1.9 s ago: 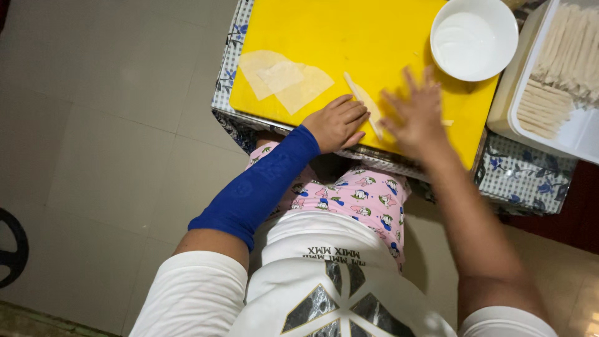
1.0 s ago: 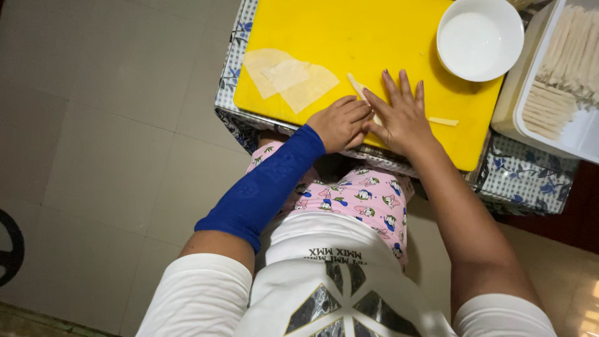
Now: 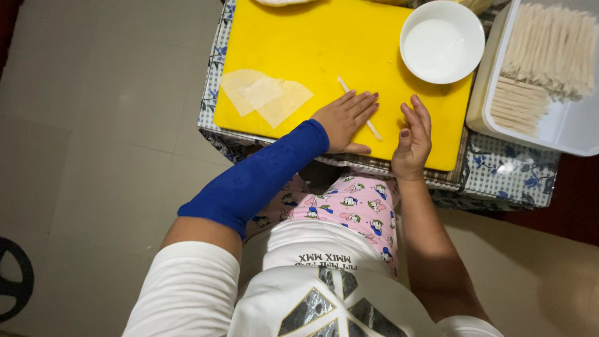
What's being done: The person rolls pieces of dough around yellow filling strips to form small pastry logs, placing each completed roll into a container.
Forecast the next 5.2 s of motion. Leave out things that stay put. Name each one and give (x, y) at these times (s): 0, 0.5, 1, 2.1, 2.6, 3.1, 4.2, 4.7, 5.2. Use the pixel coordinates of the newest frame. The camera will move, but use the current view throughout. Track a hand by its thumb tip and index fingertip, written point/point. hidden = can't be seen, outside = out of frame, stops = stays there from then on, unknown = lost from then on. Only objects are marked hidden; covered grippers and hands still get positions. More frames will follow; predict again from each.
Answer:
rolled pastry wrapper: (360, 109) (372, 98) (367, 93) (433, 126) (407, 137) (512, 130) (497, 78) (497, 75) hidden
left hand: (369, 151)/(374, 103) (391, 137)/(403, 86) (363, 127)/(352, 84) (375, 124)/(376, 113) (408, 134)/(406, 137) (373, 127)/(369, 110) (369, 128)/(364, 110) (366, 131)/(362, 112) (361, 116)/(360, 105)
right hand: (405, 130)/(402, 106) (410, 123)/(406, 110) (372, 107)/(384, 87) (444, 140)/(447, 130) (428, 144)/(411, 145) (512, 122)/(516, 121) (503, 59)/(515, 60) (513, 57)/(519, 62) (436, 81)/(439, 80)

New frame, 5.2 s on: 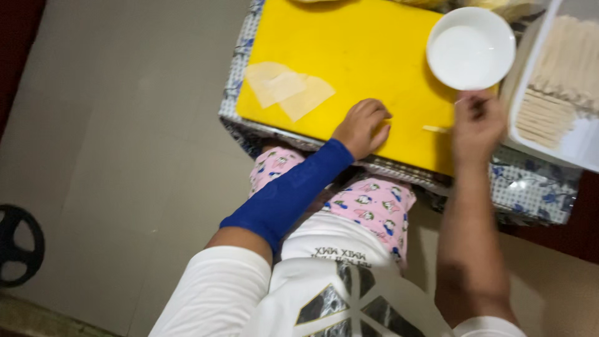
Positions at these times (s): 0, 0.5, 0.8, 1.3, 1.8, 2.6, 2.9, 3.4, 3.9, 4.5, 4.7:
fan-shaped pastry wrapper: (302, 95) (312, 93) (310, 92) (379, 119) (372, 126) (368, 127) (368, 127) (368, 127) (368, 127) (367, 136) (366, 136)
yellow cheese strip: (436, 129) (436, 129) (436, 129) (436, 129) (433, 132) (436, 140) (429, 150) (452, 142) stops
yellow cheese strip: hidden hidden hidden hidden hidden hidden hidden (397, 136) (382, 139) (363, 142) (365, 143)
left hand: (385, 128)/(385, 118) (283, 85)/(275, 79) (288, 76)/(284, 76) (370, 96)/(368, 82) (337, 106)/(333, 98) (392, 129)/(392, 123) (428, 146)/(426, 145) (401, 125)/(401, 128) (365, 144)/(366, 143) (353, 147)/(357, 140) (356, 144)/(356, 139)
right hand: (464, 100)/(467, 101) (391, 156)/(392, 152) (388, 156)/(387, 152) (387, 141)/(403, 108) (433, 135)/(439, 122) (441, 144)/(450, 132) (435, 153)/(444, 140) (448, 146)/(456, 136) (396, 153)/(404, 140) (363, 157)/(370, 141) (364, 156)/(373, 140)

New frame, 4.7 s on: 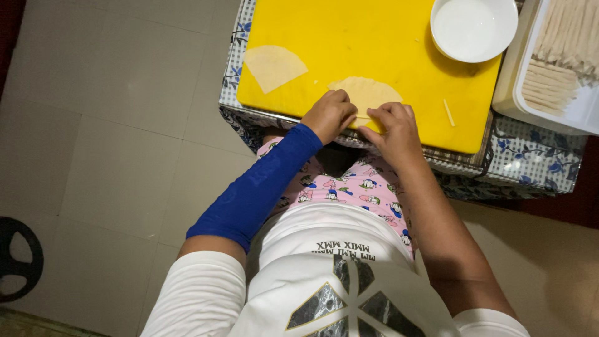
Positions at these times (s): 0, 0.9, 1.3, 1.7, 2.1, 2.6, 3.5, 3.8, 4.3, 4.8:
left hand: (353, 118)/(353, 114) (357, 119)/(354, 115) (357, 116)/(352, 111) (356, 120)/(357, 116) (357, 119)/(355, 114) (358, 114)/(355, 111) (356, 113)/(355, 110) (356, 113)/(356, 108) (357, 110)/(357, 104) (375, 137)/(369, 106)
right hand: (362, 130)/(370, 112) (364, 126)/(369, 114) (367, 119)/(371, 115) (367, 119)/(371, 114) (365, 122)/(367, 113) (365, 117)/(367, 110) (364, 116)/(367, 108) (363, 115)/(366, 108) (365, 114)/(368, 108) (385, 114)/(386, 99)

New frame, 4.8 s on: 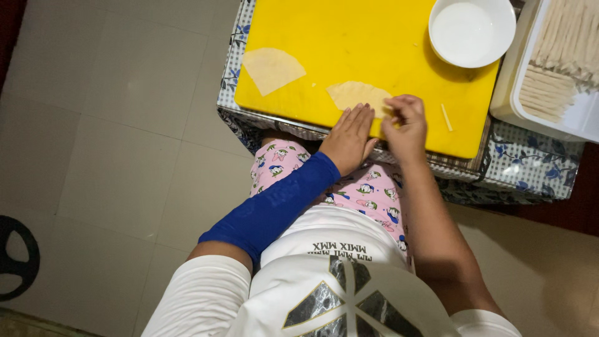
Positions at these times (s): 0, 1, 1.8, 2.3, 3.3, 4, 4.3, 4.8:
left hand: (377, 141)/(371, 110) (380, 137)/(372, 94) (348, 127)/(354, 114) (349, 132)/(357, 112) (351, 130)/(356, 113) (353, 129)/(359, 111) (353, 130)/(359, 112) (356, 130)/(363, 107)
right hand: (386, 118)/(388, 103) (399, 106)/(403, 96) (360, 120)/(364, 117) (444, 74)/(448, 59) (423, 61)/(437, 48) (375, 157)/(376, 123) (356, 136)/(357, 98) (364, 121)/(375, 78)

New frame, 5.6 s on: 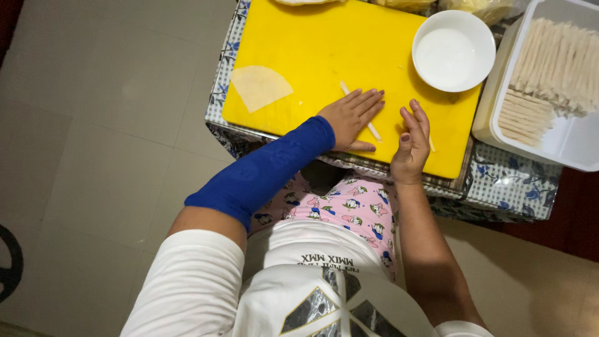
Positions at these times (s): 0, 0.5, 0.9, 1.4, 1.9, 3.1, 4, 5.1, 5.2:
fan-shaped pastry wrapper: (360, 111) (372, 101) (371, 100) (369, 95) (371, 93) (358, 117) (593, 83) (523, 94) (522, 93)
left hand: (374, 150)/(380, 100) (397, 136)/(409, 86) (361, 125)/(354, 84) (350, 117)/(350, 96) (353, 119)/(352, 92) (356, 122)/(352, 116) (354, 129)/(353, 101) (357, 126)/(354, 100) (358, 125)/(354, 99)
right hand: (404, 135)/(401, 110) (409, 132)/(404, 115) (381, 113)/(392, 100) (372, 105)/(378, 102) (373, 102)/(379, 100) (364, 127)/(361, 112) (592, 96)/(598, 93) (529, 99)/(537, 92) (528, 100)/(535, 94)

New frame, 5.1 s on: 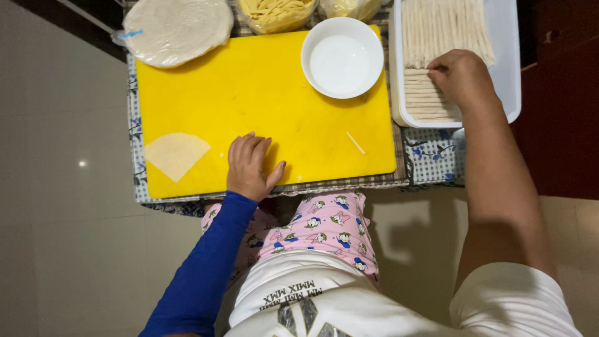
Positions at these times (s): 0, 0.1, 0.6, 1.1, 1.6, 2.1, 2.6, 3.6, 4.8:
fan-shaped pastry wrapper: (176, 154) (176, 154) (176, 154) (189, 143) (272, 178) (274, 150) (263, 150) stops
yellow cheese strip: (356, 142) (356, 142) (356, 142) (356, 142) (356, 142) (355, 137) (355, 131) (341, 136) (272, 165)
left hand: (282, 163)/(268, 141) (282, 162)/(268, 140) (264, 143)/(258, 132) (171, 138)/(169, 135) (265, 160)/(258, 145) (262, 136)/(254, 119) (235, 134)/(222, 119) (222, 182)/(217, 175) (243, 192)/(242, 182)
right hand: (430, 75)/(433, 66) (430, 76)/(433, 68) (425, 84)/(424, 79) (331, 177)/(327, 171) (283, 198)/(279, 140) (324, 130)/(327, 109) (362, 138)/(366, 131) (352, 135)/(357, 126) (282, 165)/(276, 156)

